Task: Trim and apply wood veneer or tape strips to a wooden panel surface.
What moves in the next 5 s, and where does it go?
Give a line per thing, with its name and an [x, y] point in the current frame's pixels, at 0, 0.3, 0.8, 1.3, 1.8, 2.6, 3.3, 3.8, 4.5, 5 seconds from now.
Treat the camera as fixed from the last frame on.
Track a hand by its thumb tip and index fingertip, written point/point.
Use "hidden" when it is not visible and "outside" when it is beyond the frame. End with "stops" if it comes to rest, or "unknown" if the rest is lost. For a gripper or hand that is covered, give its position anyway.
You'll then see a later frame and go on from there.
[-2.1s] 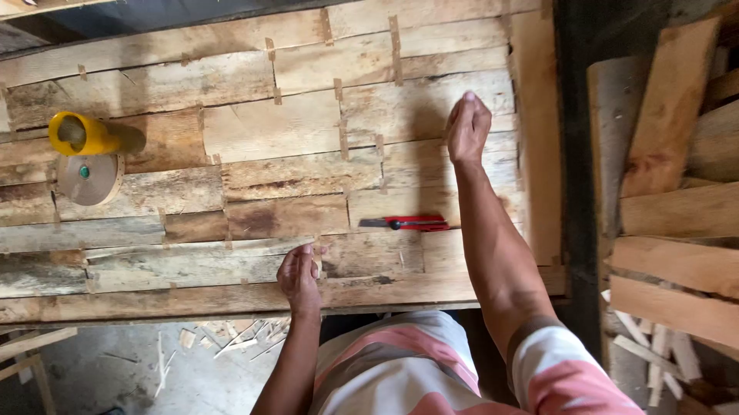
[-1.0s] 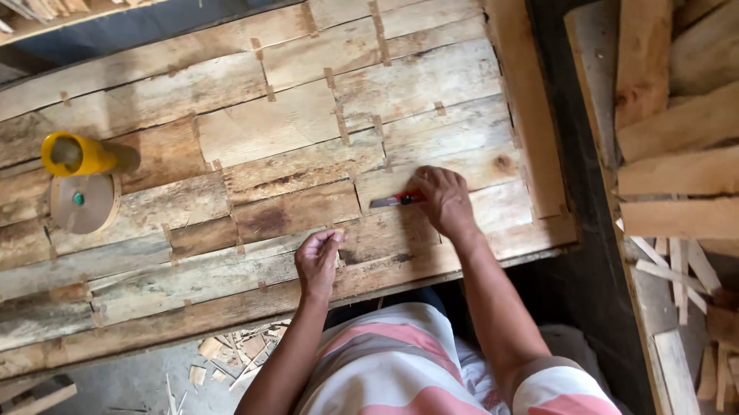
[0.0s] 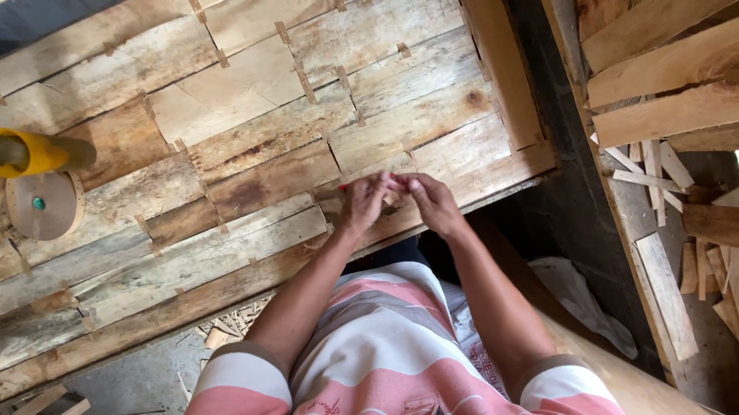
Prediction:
short brown tape strip: [387, 196] [414, 210] [421, 217] [424, 211] [450, 188] [417, 193] [417, 193] [417, 191] stops
left hand: [385, 173]/[399, 189] [415, 199]/[414, 208] [415, 222]/[422, 215] [416, 215]/[411, 194] [414, 222]/[418, 211] [422, 239]/[422, 219] [423, 242]/[424, 217] [419, 247]/[423, 217] [418, 248]/[421, 218] [419, 251]/[418, 219]
right hand: [408, 184]/[397, 178] [419, 209]/[416, 206] [426, 214]/[432, 205] [432, 205]/[447, 194] [457, 184]/[467, 171] [429, 179]/[427, 170] [425, 182]/[424, 169] [429, 172]/[425, 160] [415, 166]/[428, 134] [429, 200]/[446, 149]

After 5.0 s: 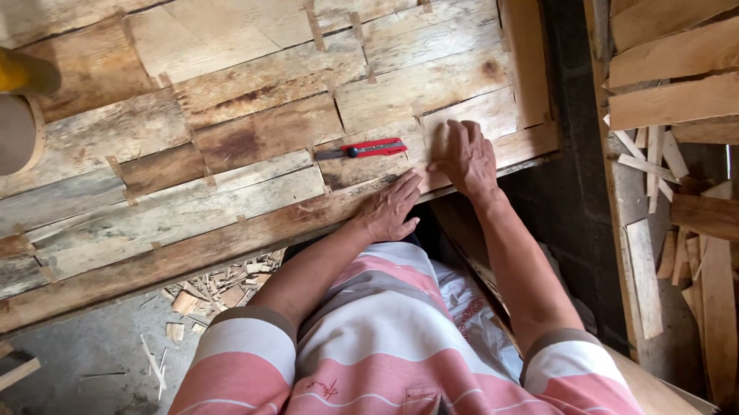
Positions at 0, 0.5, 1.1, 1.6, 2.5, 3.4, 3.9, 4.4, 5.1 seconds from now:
red utility knife: [366, 149] [371, 158] [492, 116] [510, 117] outside outside outside outside outside
left hand: [417, 222]/[417, 191] [399, 242]/[402, 213] [418, 222]/[418, 186] [432, 129]/[421, 89] [445, 73]/[427, 25] [432, 66]/[429, 26] [435, 66]/[430, 28] [440, 67]/[429, 27] [441, 67]/[429, 27]
right hand: [430, 172]/[452, 119] [391, 165]/[381, 140] [470, 133]/[470, 130] [482, 119]/[487, 116] [469, 15]/[478, 8] [461, 13]/[468, 10] [459, 13]/[469, 1] stops

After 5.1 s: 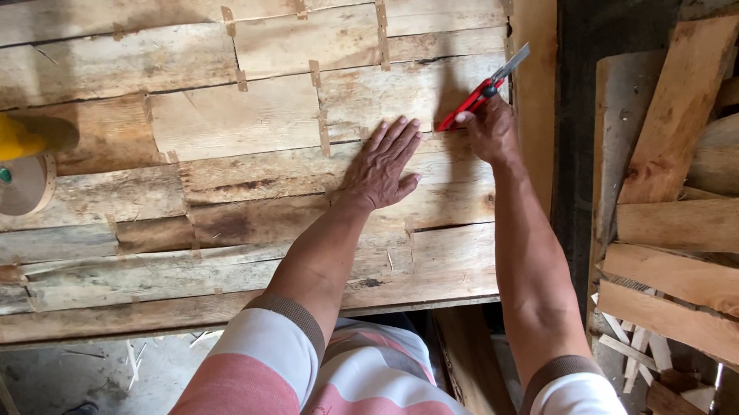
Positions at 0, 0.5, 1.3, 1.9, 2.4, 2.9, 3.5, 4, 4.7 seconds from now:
red utility knife: [479, 92] [488, 93] [474, 90] [479, 141] [476, 139] [475, 137] [474, 140] [478, 141] [468, 127]
right hand: [458, 110]/[470, 104] [459, 110]/[471, 103] [447, 109]/[460, 102] [453, 137]/[462, 139] [451, 138]/[462, 137] [448, 135]/[457, 135] [448, 138]/[459, 137] [457, 138]/[468, 137] [447, 136]/[452, 134]

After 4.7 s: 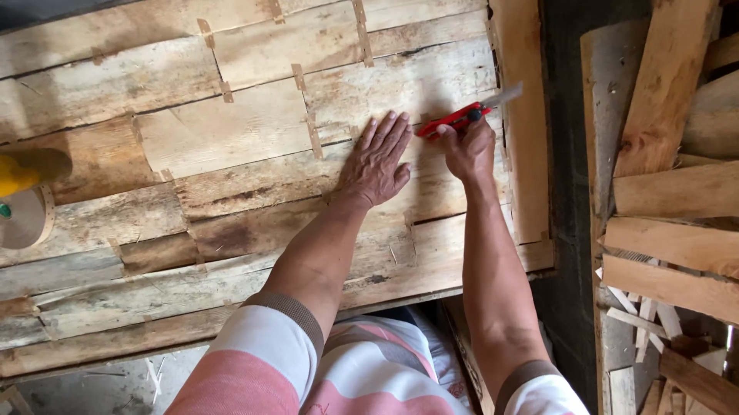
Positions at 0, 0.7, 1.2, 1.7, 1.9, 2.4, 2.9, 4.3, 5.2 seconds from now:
red utility knife: [464, 115] [469, 90] [463, 84] [459, 83] [467, 83] [502, 86] [537, 98] [523, 44] [548, 10]
left hand: [409, 166]/[408, 124] [409, 164]/[408, 123] [408, 164]/[406, 122] [405, 162]/[405, 122] [405, 161]/[404, 120] [404, 160]/[404, 119] [404, 157]/[403, 116] [402, 152]/[401, 110] [400, 150]/[400, 109]
right hand: [444, 126]/[448, 124] [449, 103]/[453, 102] [440, 101]/[448, 95] [441, 98]/[447, 94] [446, 98]/[454, 95] [475, 88]/[485, 84] [514, 95]/[522, 96] [505, 39]/[520, 38] [517, 14]/[528, 10]

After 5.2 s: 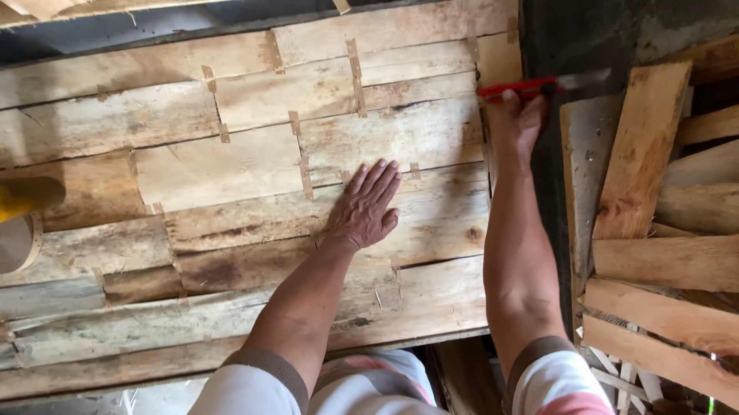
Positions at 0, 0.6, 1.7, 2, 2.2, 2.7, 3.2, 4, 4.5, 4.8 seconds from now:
red utility knife: [535, 85] [537, 96] [536, 95] [537, 94] [533, 74] [534, 86] [536, 90] [532, 20] [534, 39] [537, 14]
right hand: [507, 87]/[517, 84] [513, 82]/[525, 79] [506, 83]/[520, 74] [506, 83]/[519, 72] [506, 86]/[519, 74] [507, 87]/[520, 73] [503, 73]/[516, 62] [503, 37]/[517, 26] [506, 57]/[513, 48] [508, 20]/[521, 11]

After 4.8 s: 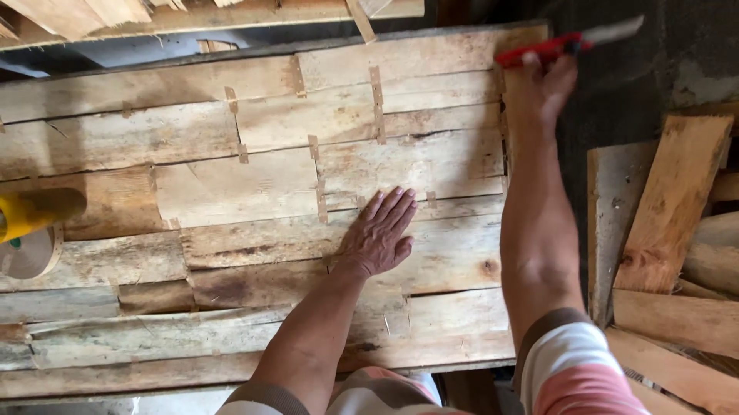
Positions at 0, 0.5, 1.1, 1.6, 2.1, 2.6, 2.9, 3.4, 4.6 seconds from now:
red utility knife: [561, 45] [555, 31] [559, 28] [594, 54] [594, 31] [458, 65] [416, 49] [421, 49] [420, 64]
right hand: [530, 50]/[544, 41] [524, 45]/[543, 32] [525, 41]/[541, 31] [541, 52]/[553, 42] [559, 55]/[571, 45] [437, 75]/[443, 73] [395, 67]/[408, 59] [395, 59]/[413, 53] [401, 78]/[413, 72]

